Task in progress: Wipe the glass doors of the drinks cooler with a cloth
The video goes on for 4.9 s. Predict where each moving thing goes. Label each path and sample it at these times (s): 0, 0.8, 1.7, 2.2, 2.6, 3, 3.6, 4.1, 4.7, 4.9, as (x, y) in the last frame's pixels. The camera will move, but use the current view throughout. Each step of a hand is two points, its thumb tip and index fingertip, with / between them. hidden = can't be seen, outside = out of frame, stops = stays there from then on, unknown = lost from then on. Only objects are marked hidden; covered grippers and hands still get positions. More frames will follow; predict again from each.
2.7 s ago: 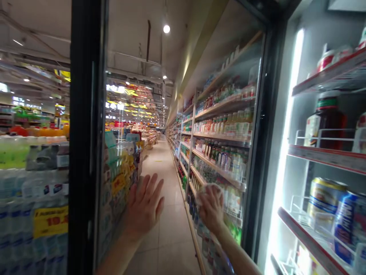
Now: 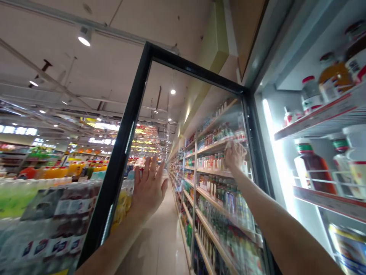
white cleaning cloth: (236, 151) (189, 163) (201, 171) (192, 174) (183, 168) (168, 168) outside (198, 245) (235, 234) (193, 253)
left hand: (166, 177)/(164, 163) (167, 174)/(165, 159) (168, 169)/(166, 152) (168, 173)/(167, 155) (165, 183)/(160, 164) (151, 196)/(140, 170) (139, 259)/(139, 232) (143, 255)/(146, 231) (156, 256)/(156, 233) (156, 257)/(156, 234)
right hand: (226, 148)/(228, 140) (187, 171)/(183, 159) (200, 180)/(198, 165) (191, 184)/(187, 169) (184, 174)/(181, 161) (176, 179)/(181, 174) outside (193, 251)/(188, 232) (222, 241)/(225, 222) (195, 265)/(189, 246)

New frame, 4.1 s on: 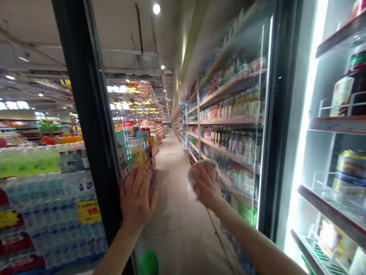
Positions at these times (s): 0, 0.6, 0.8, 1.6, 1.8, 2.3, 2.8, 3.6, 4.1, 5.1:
white cleaning cloth: (203, 175) (237, 165) (199, 180) (234, 164) (212, 178) (216, 169) (218, 163) (213, 155) (199, 158) (196, 175)
left hand: (155, 185)/(151, 170) (167, 185)/(162, 171) stops
right hand: (199, 179)/(193, 168) (224, 171)/(229, 158) (201, 187)/(195, 176) (224, 171)/(226, 158) (207, 185)/(202, 174) (212, 177)/(207, 166) (212, 171)/(208, 159) (209, 163)/(207, 151) (200, 168)/(195, 156) (197, 183)/(189, 174)

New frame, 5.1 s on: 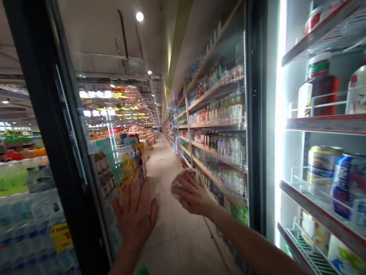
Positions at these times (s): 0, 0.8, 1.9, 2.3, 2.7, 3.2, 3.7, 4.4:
white cleaning cloth: (185, 183) (214, 153) (174, 163) (193, 145) (193, 145) (173, 185) (128, 217) (140, 100)
left hand: (153, 197)/(147, 184) (152, 198)/(146, 184) (151, 197)/(146, 184) (152, 197)/(147, 184) (152, 198)/(146, 183) (143, 204)/(137, 187) (116, 231)/(96, 218) (120, 151)/(103, 128)
right hand: (186, 192)/(177, 183) (210, 161)/(209, 149) (183, 168)/(174, 159) (193, 156)/(187, 145) (190, 160)/(184, 149) (173, 193)/(162, 187) (130, 226)/(113, 223) (131, 122)/(120, 105)

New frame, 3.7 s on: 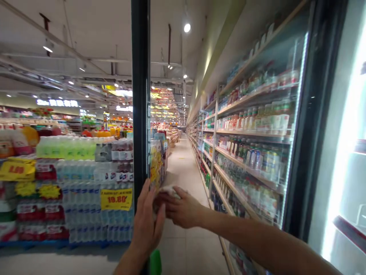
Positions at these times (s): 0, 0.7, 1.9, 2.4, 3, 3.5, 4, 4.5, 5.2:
white cleaning cloth: (166, 198) (192, 104) (291, 123) (292, 125) (225, 127) (182, 95) (196, 116) (209, 152) (199, 137)
left hand: (161, 205)/(155, 189) (173, 143)/(167, 124) (195, 134)/(193, 113) (195, 134)/(193, 113) (219, 147)/(224, 126) (202, 108)/(202, 93) (211, 125)/(215, 110) (211, 150)/(221, 141) (205, 145)/(211, 136)
right hand: (167, 205)/(156, 199) (182, 121)/(176, 107) (271, 124)/(274, 111) (274, 124)/(277, 110) (235, 133)/(231, 116) (248, 135)/(247, 120) (249, 135)/(246, 122) (246, 136)/(243, 123) (247, 136)/(244, 124)

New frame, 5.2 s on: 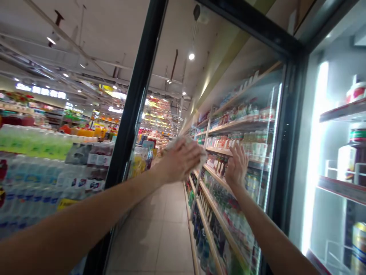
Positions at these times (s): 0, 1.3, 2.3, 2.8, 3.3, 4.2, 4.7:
white cleaning cloth: (186, 154) (194, 151) (177, 166) (165, 134) (161, 141) (171, 173) (199, 181)
left hand: (191, 164)/(198, 155) (200, 160)/(208, 152) (180, 178)/(192, 169) (181, 154)/(188, 143) (177, 163)/(184, 152) (177, 187)/(183, 177) (203, 188)/(214, 182)

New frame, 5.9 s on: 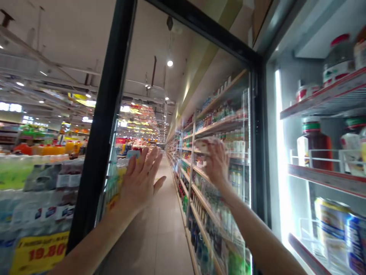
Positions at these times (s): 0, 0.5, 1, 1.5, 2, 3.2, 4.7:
white cleaning cloth: (209, 153) (205, 172) (196, 163) (190, 182) (196, 202) (214, 216) (195, 230)
left hand: (166, 177)/(164, 153) (164, 175)/(162, 153) (164, 174)/(162, 154) (169, 202)/(166, 183) (161, 228)/(159, 209) (160, 229)/(159, 210) (159, 231)/(158, 214)
right hand: (210, 158)/(209, 145) (206, 174)/(206, 177) (196, 170)/(192, 156) (190, 190)/(185, 178) (195, 209)/(194, 194) (209, 224)/(213, 208) (197, 231)/(198, 215)

